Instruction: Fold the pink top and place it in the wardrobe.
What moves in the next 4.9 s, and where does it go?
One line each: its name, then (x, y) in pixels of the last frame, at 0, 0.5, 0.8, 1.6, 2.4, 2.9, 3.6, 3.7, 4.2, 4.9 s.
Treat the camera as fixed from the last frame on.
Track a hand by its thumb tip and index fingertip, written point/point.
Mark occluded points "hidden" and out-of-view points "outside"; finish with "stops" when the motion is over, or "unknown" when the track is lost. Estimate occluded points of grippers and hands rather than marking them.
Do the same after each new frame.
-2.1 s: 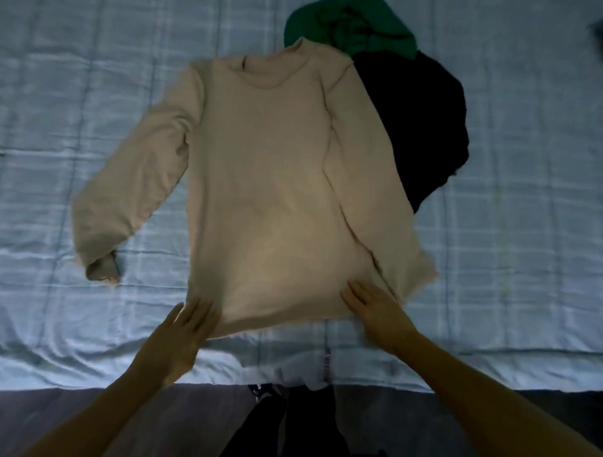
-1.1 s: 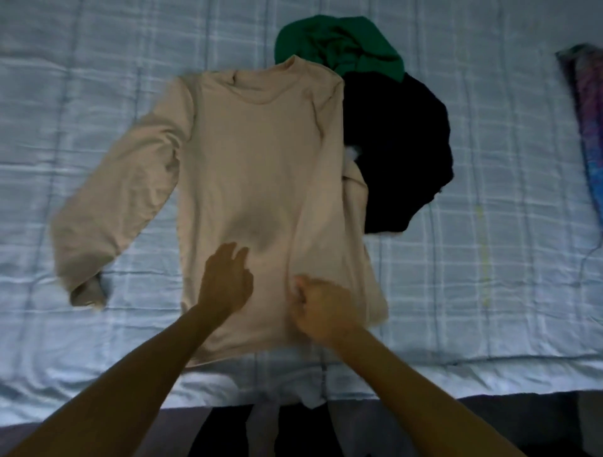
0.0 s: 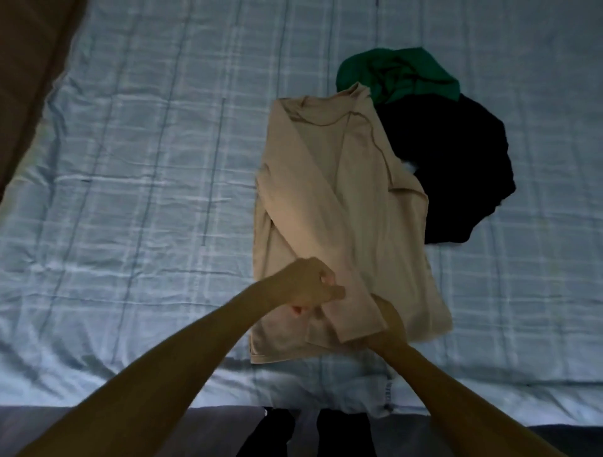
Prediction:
pale pink long-sleeved top: (339, 226) (342, 224) (355, 219) (329, 221) (329, 241) (322, 232) (320, 249) (315, 238) (318, 220) (308, 193)
left hand: (347, 290)/(331, 298) (275, 294)/(253, 281) (357, 307)/(354, 284) (336, 369)/(335, 327) (330, 326)/(332, 338) (315, 326)/(320, 294) (298, 228)/(289, 193) (302, 252)/(296, 209) (334, 262)/(310, 226) (290, 230)/(298, 203)
right hand: (343, 316)/(347, 303) (338, 310)/(332, 294) (382, 301)/(374, 298) (356, 334)/(355, 313) (375, 311)/(371, 301) (356, 323)/(341, 294) (351, 230)/(345, 188) (334, 256)/(327, 217) (328, 268)/(324, 220) (331, 226)/(317, 192)

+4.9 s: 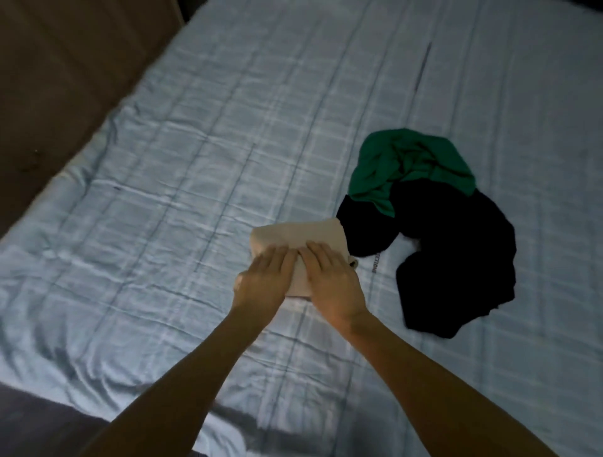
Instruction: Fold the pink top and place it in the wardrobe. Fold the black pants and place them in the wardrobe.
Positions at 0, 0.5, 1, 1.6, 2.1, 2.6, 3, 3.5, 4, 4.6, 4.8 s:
pale pink long-sleeved top: (298, 254) outside hidden hidden hidden hidden hidden hidden hidden hidden hidden
left hand: (271, 285)/(286, 261) outside unknown
right hand: (312, 290)/(306, 256) outside unknown

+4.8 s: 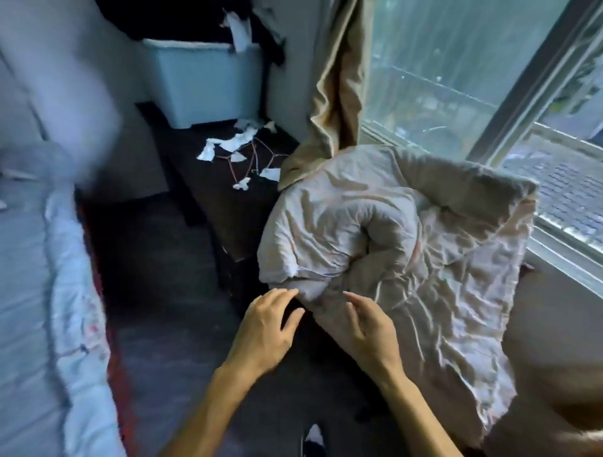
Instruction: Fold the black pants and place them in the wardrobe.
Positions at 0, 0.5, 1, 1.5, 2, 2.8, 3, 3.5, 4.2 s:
left hand: (302, 308)/(296, 289) (210, 239)/(196, 237) (61, 267)/(48, 275) outside outside outside outside outside outside
right hand: (346, 306)/(341, 297) (244, 224)/(236, 221) (104, 240)/(92, 240) outside outside outside outside outside outside

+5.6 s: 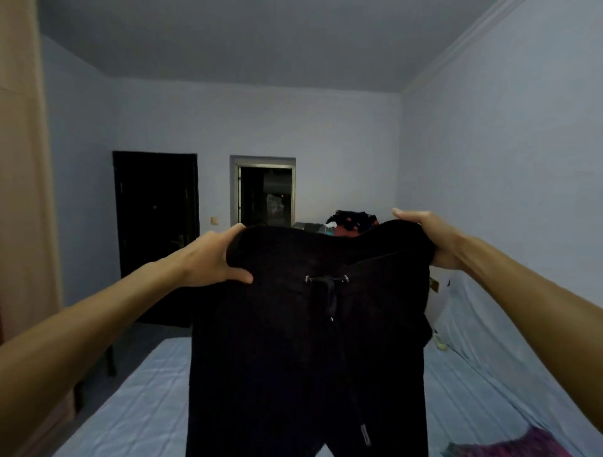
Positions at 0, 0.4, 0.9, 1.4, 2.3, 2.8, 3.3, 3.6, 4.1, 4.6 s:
black drawstring pants: (311, 349) (297, 304) (296, 310) (327, 421) outside (359, 440) (340, 393) (319, 390) (341, 368) (366, 300)
left hand: (255, 279)/(260, 239) (225, 195)/(226, 202) (226, 180)/(237, 183) (231, 264)/(233, 272) (248, 367)/(254, 364) (271, 301)/(277, 294) (330, 270)/(330, 266) (327, 266)/(324, 260) (337, 274)/(330, 263) (348, 206)/(340, 196)
right hand: (391, 216)/(386, 235) (379, 243)/(357, 198) (405, 202)/(412, 215) (411, 255)/(427, 278) (465, 366)/(465, 381) (458, 284)/(424, 287) (363, 291)/(351, 294) (334, 304)/(331, 286) (356, 291)/(358, 278) (380, 211)/(380, 206)

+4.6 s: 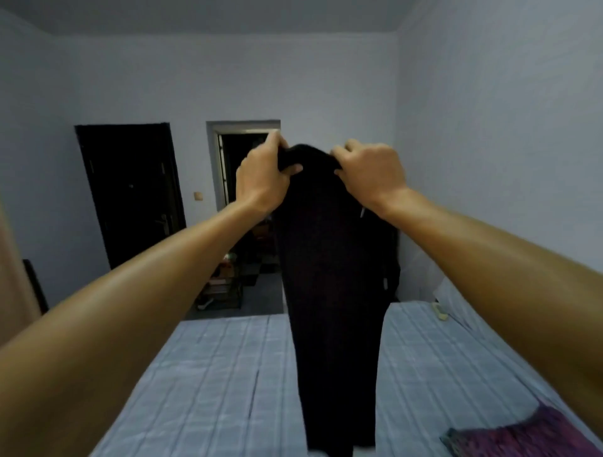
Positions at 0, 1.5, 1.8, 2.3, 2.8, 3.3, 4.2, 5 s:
black drawstring pants: (334, 297) outside outside outside outside outside outside outside
left hand: (298, 166)/(284, 151) outside outside outside outside outside outside outside

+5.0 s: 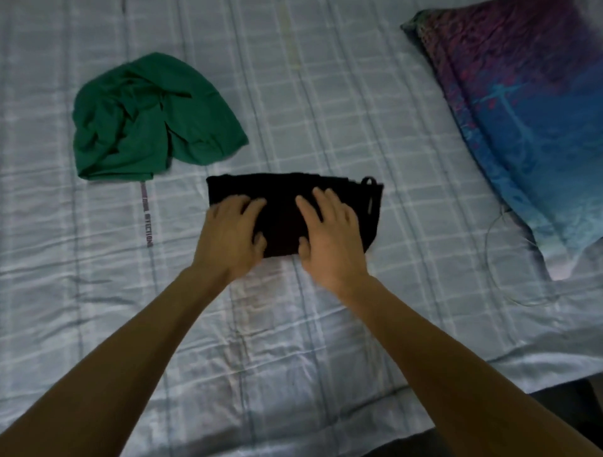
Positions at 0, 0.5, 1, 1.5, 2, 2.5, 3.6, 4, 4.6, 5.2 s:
black drawstring pants: (290, 214) (290, 197) (269, 191) outside hidden hidden hidden hidden hidden hidden
left hand: (259, 236)/(257, 198) (288, 235)/(282, 185) (234, 224)/(248, 183) unknown
right hand: (304, 238)/(304, 197) (288, 234)/(293, 184) (293, 230)/(282, 181) outside unknown

